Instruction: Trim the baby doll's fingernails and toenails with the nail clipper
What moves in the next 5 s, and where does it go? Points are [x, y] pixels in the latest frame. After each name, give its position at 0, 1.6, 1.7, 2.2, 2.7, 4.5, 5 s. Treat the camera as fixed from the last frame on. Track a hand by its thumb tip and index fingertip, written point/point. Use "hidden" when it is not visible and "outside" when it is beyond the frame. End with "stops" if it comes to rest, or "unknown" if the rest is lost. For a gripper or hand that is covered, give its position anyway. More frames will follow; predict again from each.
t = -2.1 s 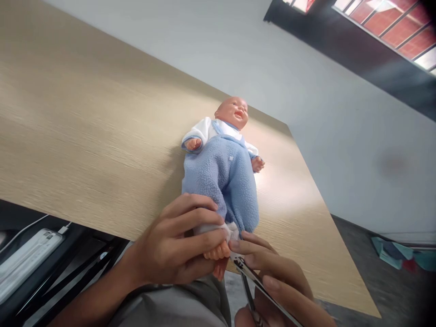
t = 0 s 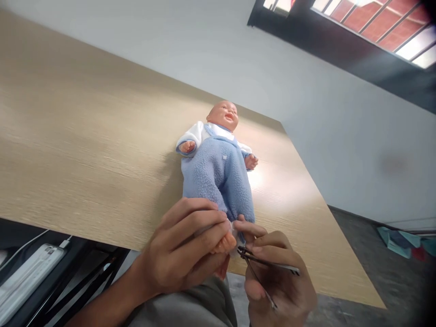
metal nail clipper: [262, 268] hidden [226, 278] [230, 274] [227, 276] [220, 281] [219, 270]
left hand: [228, 240]/[235, 232] [219, 235]/[229, 223] [219, 237]/[229, 223] [219, 233]/[229, 223] [218, 235]/[230, 223] [215, 235]/[230, 223] [212, 237]/[227, 223]

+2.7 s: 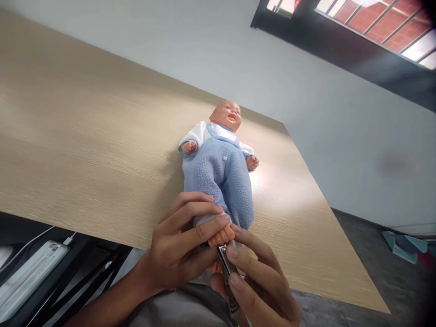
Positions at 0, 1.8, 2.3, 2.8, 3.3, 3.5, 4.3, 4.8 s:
metal nail clipper: [228, 274] [222, 279] [221, 269] [228, 232] [235, 196] [214, 145] [218, 123] [225, 124]
baby doll in blue overalls: [219, 171] [218, 171] [219, 171] [219, 171] [220, 173] [221, 181] stops
left hand: [219, 234]/[232, 222] [216, 234]/[231, 222] [214, 236]/[228, 222] [216, 239]/[215, 241] [220, 246]/[204, 250] [215, 241]/[203, 249] [194, 157]/[190, 154] [202, 139]/[203, 141]

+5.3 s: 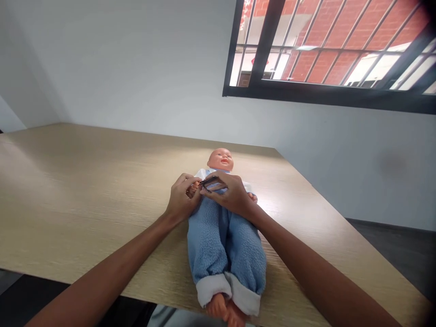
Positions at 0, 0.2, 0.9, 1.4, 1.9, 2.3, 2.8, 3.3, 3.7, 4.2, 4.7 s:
metal nail clipper: [212, 183] [210, 185] [205, 184] [210, 177] [206, 181] [203, 188] [202, 188] [205, 185] [208, 182] [204, 189] [203, 194]
baby doll in blue overalls: [223, 219] [222, 219] [222, 216] [219, 210] [218, 217] [219, 219] [217, 218] [220, 220] stops
left hand: [203, 187]/[203, 181] [204, 186]/[203, 181] [201, 187]/[202, 181] [202, 187]/[201, 178] [201, 186]/[199, 183] [201, 187]/[198, 183] stops
right hand: [201, 192]/[204, 182] [202, 192]/[203, 184] [202, 189]/[200, 186] [205, 189]/[206, 173] [202, 191]/[202, 178] [202, 193]/[197, 185] [201, 193]/[197, 188] [200, 194]/[200, 183] [201, 191]/[202, 180] [205, 191]/[200, 192] [203, 192]/[198, 192]

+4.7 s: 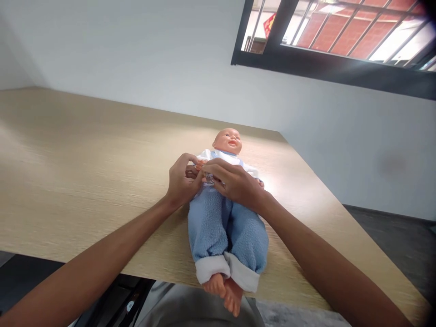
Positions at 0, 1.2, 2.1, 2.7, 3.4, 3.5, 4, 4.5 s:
metal nail clipper: [210, 177] [208, 174] [212, 174] [212, 175] [218, 173] [218, 173] [286, 164] [293, 180]
left hand: [210, 169]/[199, 165] [209, 170]/[199, 168] [211, 172]/[196, 174] [208, 171]/[196, 174] [208, 170]/[196, 173] [209, 170]/[197, 171] [201, 178]/[202, 179] [252, 193]/[261, 187]
right hand: [210, 176]/[204, 176] [214, 176]/[204, 182] [211, 178]/[206, 174] [213, 175]/[208, 178] [210, 175]/[207, 172] [209, 175]/[207, 172] [278, 158]/[284, 156] [286, 176]/[286, 172]

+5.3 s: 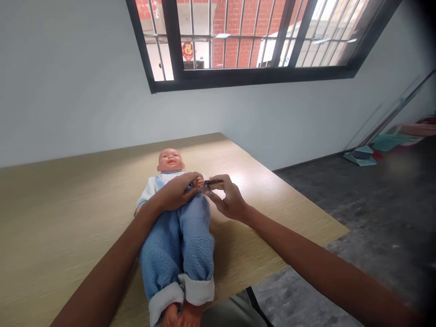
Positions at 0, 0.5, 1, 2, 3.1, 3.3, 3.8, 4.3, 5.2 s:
metal nail clipper: [213, 183] [210, 188] [209, 186] [209, 180] [199, 191] [199, 192] [210, 182] [206, 191] [208, 188]
right hand: [206, 192]/[209, 181] [202, 198]/[203, 184] [202, 194]/[203, 183] [203, 184]/[206, 183] [196, 195]/[194, 192] [194, 195]/[196, 193] [205, 188]/[207, 182] [202, 200]/[199, 195] [200, 195]/[203, 190]

